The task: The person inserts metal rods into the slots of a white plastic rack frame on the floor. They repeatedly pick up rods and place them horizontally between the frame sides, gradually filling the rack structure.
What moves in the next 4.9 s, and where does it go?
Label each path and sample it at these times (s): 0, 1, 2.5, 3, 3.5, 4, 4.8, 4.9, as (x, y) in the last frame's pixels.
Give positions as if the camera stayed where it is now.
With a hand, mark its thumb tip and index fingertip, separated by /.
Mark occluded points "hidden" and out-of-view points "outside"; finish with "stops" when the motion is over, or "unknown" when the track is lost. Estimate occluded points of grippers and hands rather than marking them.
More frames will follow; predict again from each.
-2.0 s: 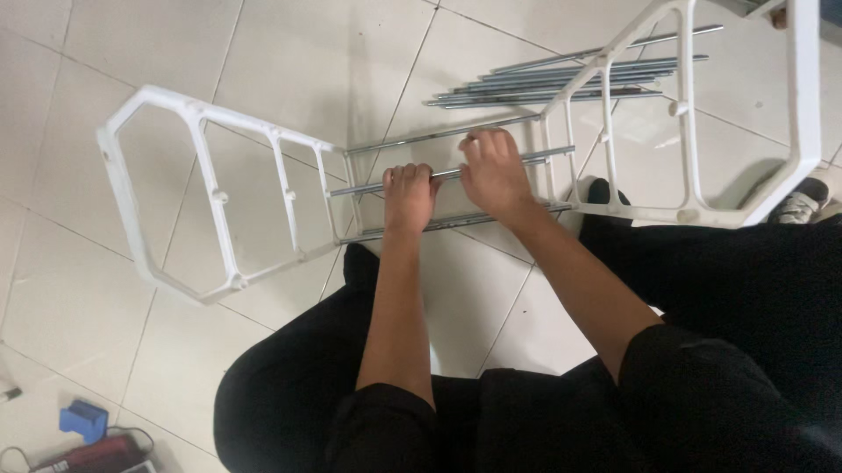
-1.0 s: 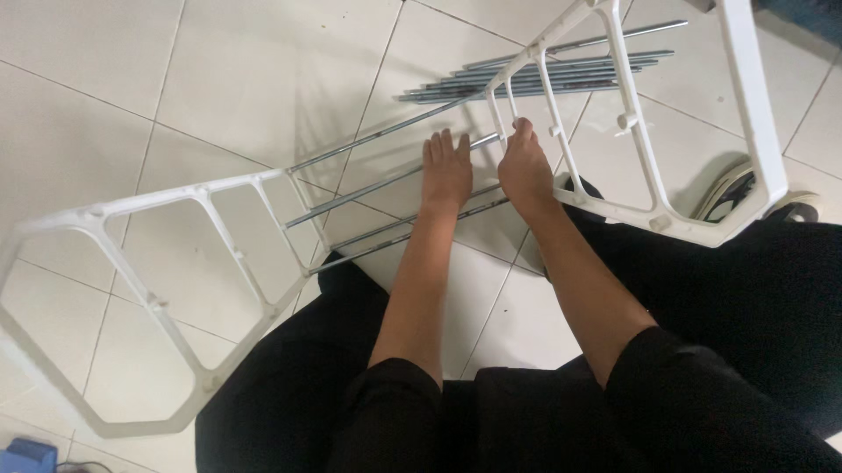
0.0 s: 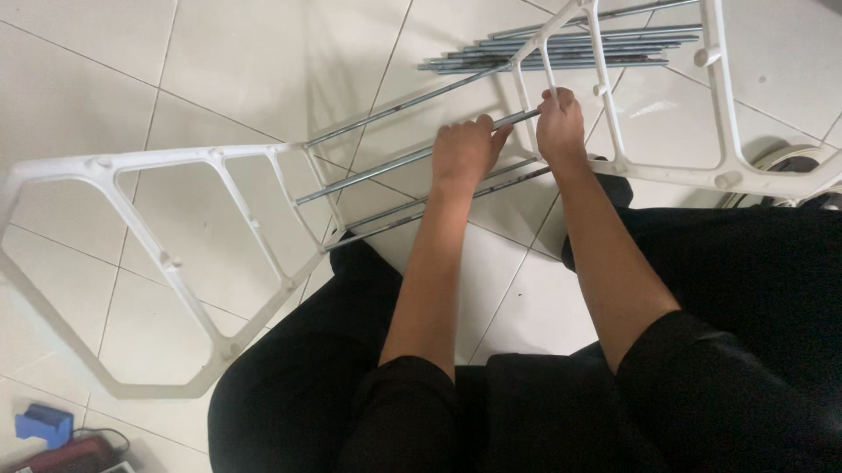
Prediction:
metal rod: (424, 154) (415, 154) (401, 154) (413, 160) (426, 169) (423, 172) (408, 175) (408, 175)
metal rod: hidden hidden hidden (532, 88) (532, 88) (532, 88) (523, 69) (526, 71)
left hand: (509, 125)/(485, 137) (505, 124)/(481, 136) (332, 168)/(277, 195) (336, 167)/(283, 187) (345, 170)/(293, 186) (351, 174)/(301, 191) (384, 140)/(359, 122) (378, 139)/(353, 120)
right hand: (551, 98)/(549, 94) (531, 94)/(545, 99) (517, 104)/(538, 104) (519, 112)/(554, 116) (533, 129)/(566, 127) (542, 132)/(587, 93) (485, 97)/(481, 86) (488, 95)/(482, 82)

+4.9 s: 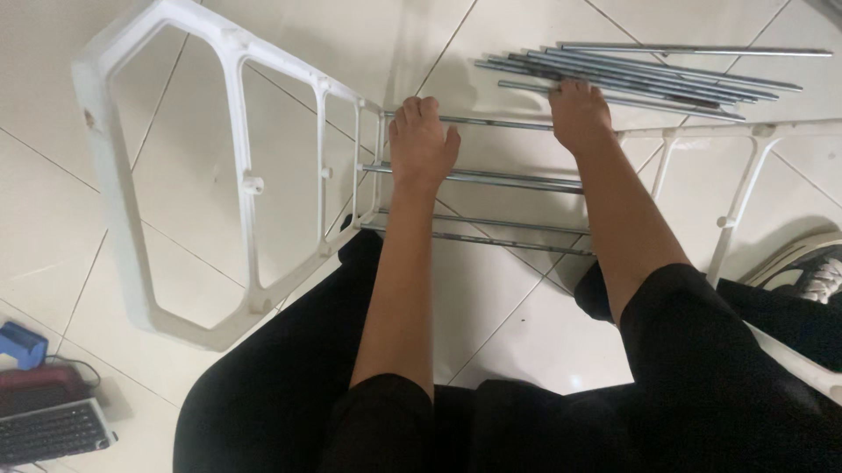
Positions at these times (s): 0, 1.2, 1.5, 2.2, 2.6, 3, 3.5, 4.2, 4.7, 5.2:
metal rod: (621, 101) (524, 117) (526, 117) (495, 113) (516, 89) (515, 99) (524, 101) (502, 100) stops
left hand: (453, 131)/(434, 105) (372, 107)/(355, 102) (359, 105)/(355, 104) (353, 101)/(360, 109) (364, 110)/(363, 119) (358, 106)/(358, 116) (358, 104)/(354, 101) (350, 97)/(355, 96) (365, 107)/(348, 101) (355, 106)/(350, 98)
right hand: (563, 114)/(559, 99) (448, 115)/(436, 99) (444, 116)/(433, 99) (444, 118)/(423, 93) (423, 99)/(421, 90) (408, 105)/(420, 96) (397, 99)/(415, 106) (475, 109)/(490, 97) (492, 100)/(506, 101) (515, 114)/(529, 101)

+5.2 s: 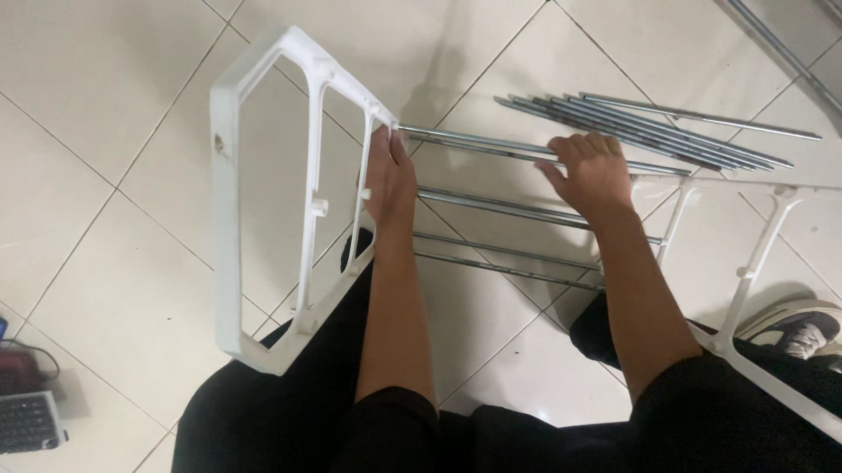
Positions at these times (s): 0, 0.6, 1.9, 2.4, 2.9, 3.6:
white plastic rack frame: (503, 215) (500, 217) (534, 212) (532, 226) (530, 223) (532, 230)
metal rod: (542, 150) (538, 150) (576, 147) (549, 165) (543, 165) (540, 173)
left hand: (394, 135)/(387, 126) (397, 135)/(387, 126) (652, 180)/(663, 159) (675, 168)/(658, 157) (661, 174)/(651, 170) (661, 169)/(649, 163)
right hand: (542, 159)/(556, 148) (552, 159)/(584, 167) (690, 164)/(721, 162) (695, 161)/(692, 155) (695, 157)/(688, 151) (689, 161)/(681, 156)

